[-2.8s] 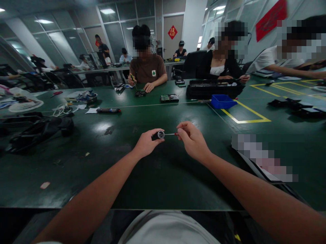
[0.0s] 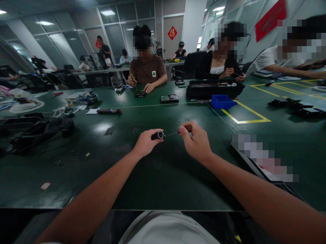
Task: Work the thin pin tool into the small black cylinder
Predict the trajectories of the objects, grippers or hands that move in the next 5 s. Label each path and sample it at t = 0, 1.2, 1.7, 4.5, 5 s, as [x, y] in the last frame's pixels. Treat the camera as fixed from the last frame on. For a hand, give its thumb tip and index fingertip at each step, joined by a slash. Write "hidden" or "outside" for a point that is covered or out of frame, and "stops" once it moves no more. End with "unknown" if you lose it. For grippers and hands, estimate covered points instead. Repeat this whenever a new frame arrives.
small black cylinder with silver rim: [158, 136] [177, 144] [178, 144] hidden hidden
left hand: [162, 140]/[164, 131] [185, 150]/[182, 145] [184, 148]/[182, 147] unknown

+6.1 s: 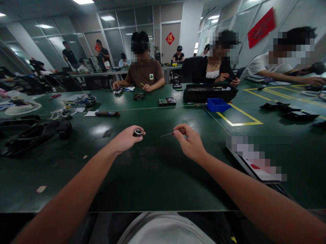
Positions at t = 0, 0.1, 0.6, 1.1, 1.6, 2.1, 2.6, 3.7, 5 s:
small black cylinder with silver rim: [138, 133] [146, 132] [160, 139] stops
left hand: [142, 138]/[144, 132] [151, 139]/[153, 132] [164, 144]/[165, 135] stops
right hand: [175, 131]/[173, 131] [177, 129]/[175, 131] [178, 130]/[177, 131] [176, 132]/[174, 131] [176, 131]/[174, 130] [180, 124]/[178, 129] [177, 128]/[176, 131] [175, 132]/[172, 132] [182, 124]/[178, 128]

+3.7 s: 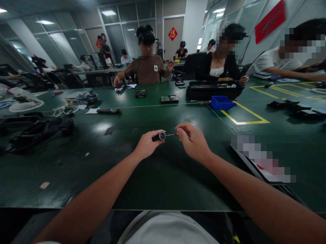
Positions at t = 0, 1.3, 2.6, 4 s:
thin pin tool with red handle: [176, 134] [180, 128] stops
small black cylinder with silver rim: [160, 137] [160, 137] [158, 131] [181, 146]
left hand: [163, 141]/[165, 132] [164, 141]/[166, 133] [161, 136]/[163, 127] [187, 151]/[183, 149]
right hand: [178, 130]/[175, 130] [185, 122]/[182, 125] stops

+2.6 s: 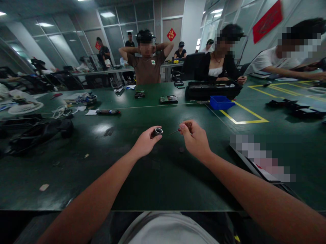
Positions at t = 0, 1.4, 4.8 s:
small black cylinder with silver rim: [157, 131] [181, 146] hidden
left hand: [161, 137]/[162, 128] [187, 151]/[182, 149] unknown

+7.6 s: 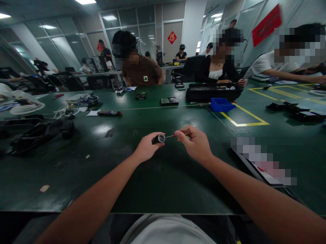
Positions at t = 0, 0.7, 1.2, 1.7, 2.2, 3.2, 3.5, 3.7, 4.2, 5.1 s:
right hand: [176, 132]/[177, 135] [177, 132]/[174, 135] [179, 131]/[177, 131] [184, 124]/[182, 130] [180, 126]/[178, 130] [179, 131]/[177, 131] [183, 124]/[181, 129] [183, 123]/[182, 129] [179, 127]/[177, 130] [178, 130]/[173, 132]

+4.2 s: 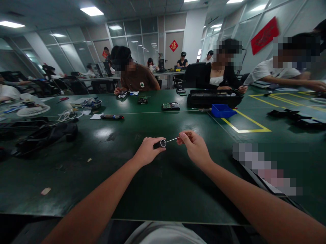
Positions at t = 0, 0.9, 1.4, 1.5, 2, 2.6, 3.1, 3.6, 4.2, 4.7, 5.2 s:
small black cylinder with silver rim: [161, 144] [160, 143] [160, 144] [159, 143] [159, 142] [159, 142] [159, 143] [160, 144] [157, 142] [150, 135] [162, 151]
left hand: [165, 148]/[166, 140] [163, 148]/[165, 140] [163, 148]/[165, 139] [163, 147]/[165, 139] [163, 147]/[164, 138] [163, 146]/[164, 138] [161, 146]/[164, 139] [162, 148]/[165, 140] [160, 147]/[161, 140] [156, 135]/[155, 133] [166, 153]/[168, 151]

